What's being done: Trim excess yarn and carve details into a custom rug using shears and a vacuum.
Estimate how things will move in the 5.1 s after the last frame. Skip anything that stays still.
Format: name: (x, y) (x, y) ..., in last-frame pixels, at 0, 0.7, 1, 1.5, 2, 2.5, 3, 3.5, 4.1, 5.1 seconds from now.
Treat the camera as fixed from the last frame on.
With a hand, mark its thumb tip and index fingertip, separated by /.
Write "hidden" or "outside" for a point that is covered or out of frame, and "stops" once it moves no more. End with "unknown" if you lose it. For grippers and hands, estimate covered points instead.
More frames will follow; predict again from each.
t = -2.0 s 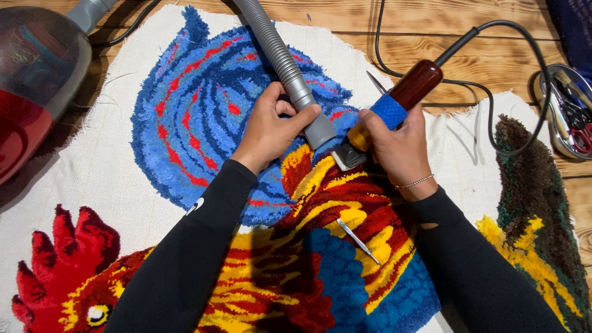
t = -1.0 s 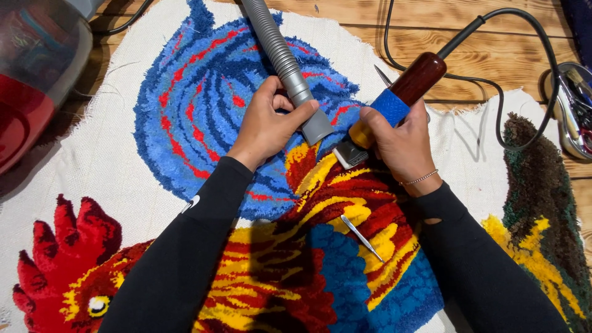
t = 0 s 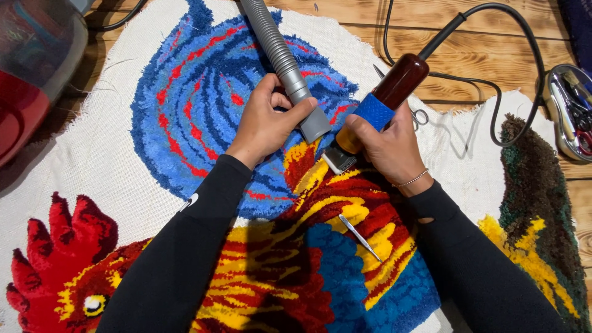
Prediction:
electric carpet trimmer with maroon handle and blue band: (378, 107) (371, 108) (360, 112) (358, 114) (353, 117) (359, 113) (346, 118) (351, 115) (337, 125) (333, 131)
gray ribbed vacuum hose with nozzle: (286, 68) (280, 73) (270, 83) (265, 84) (261, 87) (262, 88) (262, 89) (250, 97) (251, 98) (243, 103)
left hand: (314, 104)/(300, 89) (308, 108)/(294, 92) (298, 119)/(283, 103) (294, 118)/(280, 99) (291, 123)/(276, 106) (291, 123)/(276, 107) (290, 122)/(276, 106) (281, 131)/(266, 112) (279, 129)/(264, 109) (272, 134)/(258, 117)
right hand: (351, 116)/(371, 98) (342, 122)/(362, 102) (333, 125)/(350, 100) (331, 128)/(346, 102) (325, 129)/(340, 109) (331, 124)/(348, 104) (320, 130)/(332, 105) (327, 129)/(339, 102) (314, 142)/(326, 111) (310, 150)/(322, 119)

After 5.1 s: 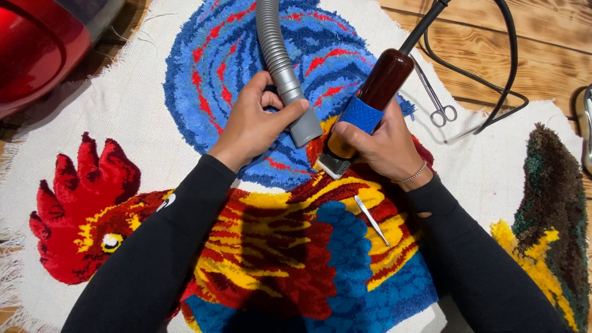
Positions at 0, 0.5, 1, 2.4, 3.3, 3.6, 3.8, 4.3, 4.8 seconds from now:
electric carpet trimmer with maroon handle and blue band: (365, 110) (356, 118) (354, 118) (465, 101) (502, 105) (512, 108) (523, 111) (515, 109) (472, 91)
gray ribbed vacuum hose with nozzle: (281, 69) (281, 71) (280, 71) (331, 43) (378, 24) (404, 12) (413, 17) (377, 14) (330, 19)
left hand: (305, 104)/(292, 87) (304, 104)/(291, 84) (303, 104)/(290, 86) (359, 89)/(339, 68) (391, 90)/(381, 61) (416, 77)/(404, 49) (420, 93)/(409, 62) (392, 80)/(378, 58) (361, 84)/(345, 60)
right hand: (340, 125)/(356, 97) (330, 137)/(343, 105) (331, 136)/(344, 104) (454, 96)/(456, 108) (490, 92)/(483, 100) (499, 96)/(492, 106) (512, 97)/(500, 105) (503, 95)/(491, 104) (455, 81)/(452, 92)

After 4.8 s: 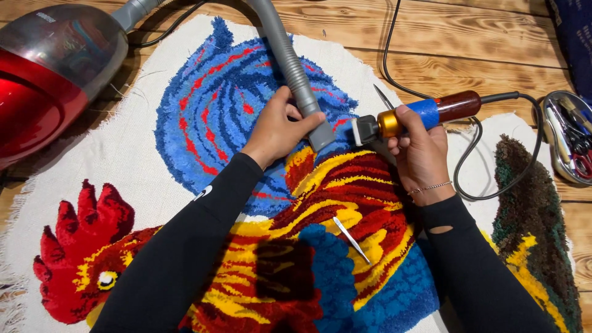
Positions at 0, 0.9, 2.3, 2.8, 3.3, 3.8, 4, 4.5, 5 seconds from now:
electric carpet trimmer with maroon handle and blue band: (421, 116) (385, 121) (363, 122) (350, 127) (350, 128) (349, 129) (343, 131) (336, 137) (336, 139)
gray ribbed vacuum hose with nozzle: (290, 67) (258, 91) (269, 96) (271, 97) (272, 99) (272, 100) (273, 101) (273, 102) (263, 108)
left hand: (324, 117)/(310, 98) (292, 129)/(280, 113) (295, 128)/(285, 112) (295, 127)/(286, 109) (296, 127)/(286, 110) (296, 128)/(287, 110) (296, 128)/(287, 111) (296, 127)/(286, 110) (285, 136)/(277, 120)
right hand: (404, 109)/(405, 118) (357, 125)/(377, 117) (337, 129)/(354, 114) (325, 137)/(336, 117) (324, 138)/(337, 119) (322, 140)/(337, 119) (317, 142)/(330, 118) (311, 149)/(323, 128) (312, 150)/(325, 128)

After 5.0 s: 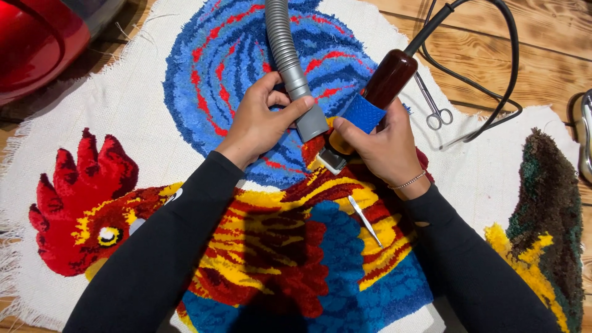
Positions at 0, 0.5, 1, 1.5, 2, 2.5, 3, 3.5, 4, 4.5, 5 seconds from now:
electric carpet trimmer with maroon handle and blue band: (366, 110) (359, 115) (354, 117) (395, 99) (361, 117) (359, 115) (422, 97) (408, 112) (424, 95) (436, 97) (431, 103)
gray ribbed vacuum hose with nozzle: (289, 68) (288, 69) (271, 77) (274, 85) (265, 83) (265, 83) (280, 86) (281, 78) (284, 76) (298, 60) (298, 63)
left hand: (311, 101)/(302, 83) (308, 99)/(299, 79) (294, 112)/(287, 94) (300, 129)/(290, 106) (293, 121)/(282, 102) (293, 119)/(281, 100) (308, 136)/(297, 113) (309, 117)/(294, 98) (316, 118)/(301, 100) (332, 100)/(314, 82) (334, 111)/(317, 90)
right hand: (339, 120)/(355, 97) (329, 129)/(344, 104) (326, 132)/(341, 108) (361, 105)/(382, 86) (331, 129)/(351, 102) (327, 130)/(345, 105) (394, 98)/(408, 96) (380, 115)/(391, 113) (397, 97)/(408, 97) (421, 96)/(428, 106) (406, 106)/(420, 105)

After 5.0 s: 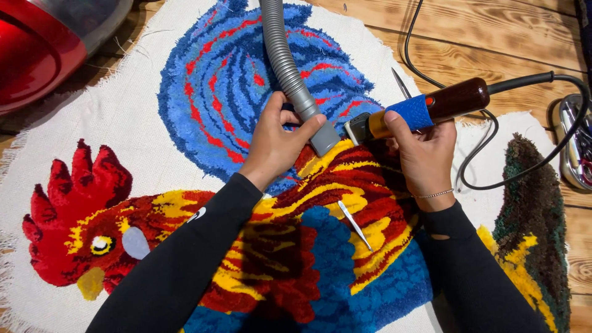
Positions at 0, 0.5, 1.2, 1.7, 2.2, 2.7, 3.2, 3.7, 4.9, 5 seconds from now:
electric carpet trimmer with maroon handle and blue band: (413, 112) (404, 113) (397, 112) (396, 113) (396, 113) (384, 113) (375, 109) (379, 111) (387, 109) (378, 111)
gray ribbed vacuum hose with nozzle: (287, 76) (282, 75) (274, 74) (267, 77) (266, 78) (262, 80) (257, 80) (256, 81) (265, 84) (254, 84)
left hand: (322, 120)/(305, 101) (317, 118)/(302, 99) (309, 116)/(294, 100) (303, 117)/(286, 102) (301, 118)/(284, 103) (295, 119)/(278, 103) (290, 118)/(274, 102) (289, 120)/(272, 104) (300, 126)/(284, 112) (287, 123)/(272, 109)
right hand: (390, 114)/(403, 114) (380, 114)/(396, 112) (374, 113)/(393, 109) (372, 114)/(390, 109) (374, 117)/(387, 112) (364, 117)/(378, 109) (356, 116)/(371, 105) (360, 116)/(375, 106) (370, 112)/(384, 106) (359, 117)/(374, 107)

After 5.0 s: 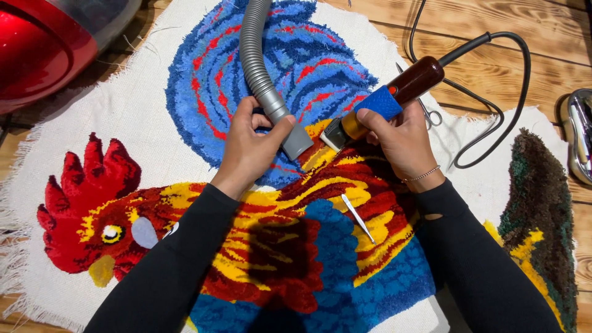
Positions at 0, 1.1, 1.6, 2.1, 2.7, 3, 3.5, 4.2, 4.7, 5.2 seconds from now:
electric carpet trimmer with maroon handle and blue band: (381, 105) (378, 110) (376, 112) (390, 104) (444, 99) (451, 102) (428, 107) (389, 105) (385, 106) (379, 107)
gray ribbed vacuum hose with nozzle: (258, 80) (254, 80) (253, 81) (262, 85) (298, 72) (330, 67) (280, 67) (259, 74) (255, 75) (252, 76)
left hand: (290, 118)/(276, 104) (286, 117)/(272, 104) (285, 117)/(271, 105) (298, 127)/(281, 111) (328, 116)/(310, 93) (356, 117)/(341, 95) (309, 113)/(293, 91) (297, 116)/(281, 103) (294, 114)/(278, 102) (289, 115)/(273, 101)
right hand: (362, 111)/(377, 101) (362, 120)/(376, 96) (359, 118)/(372, 106) (370, 106)/(383, 102) (435, 84)/(438, 92) (444, 87)/(443, 97) (422, 94)/(423, 105) (367, 102)/(383, 101) (365, 103)/(381, 103) (360, 108)/(378, 101)

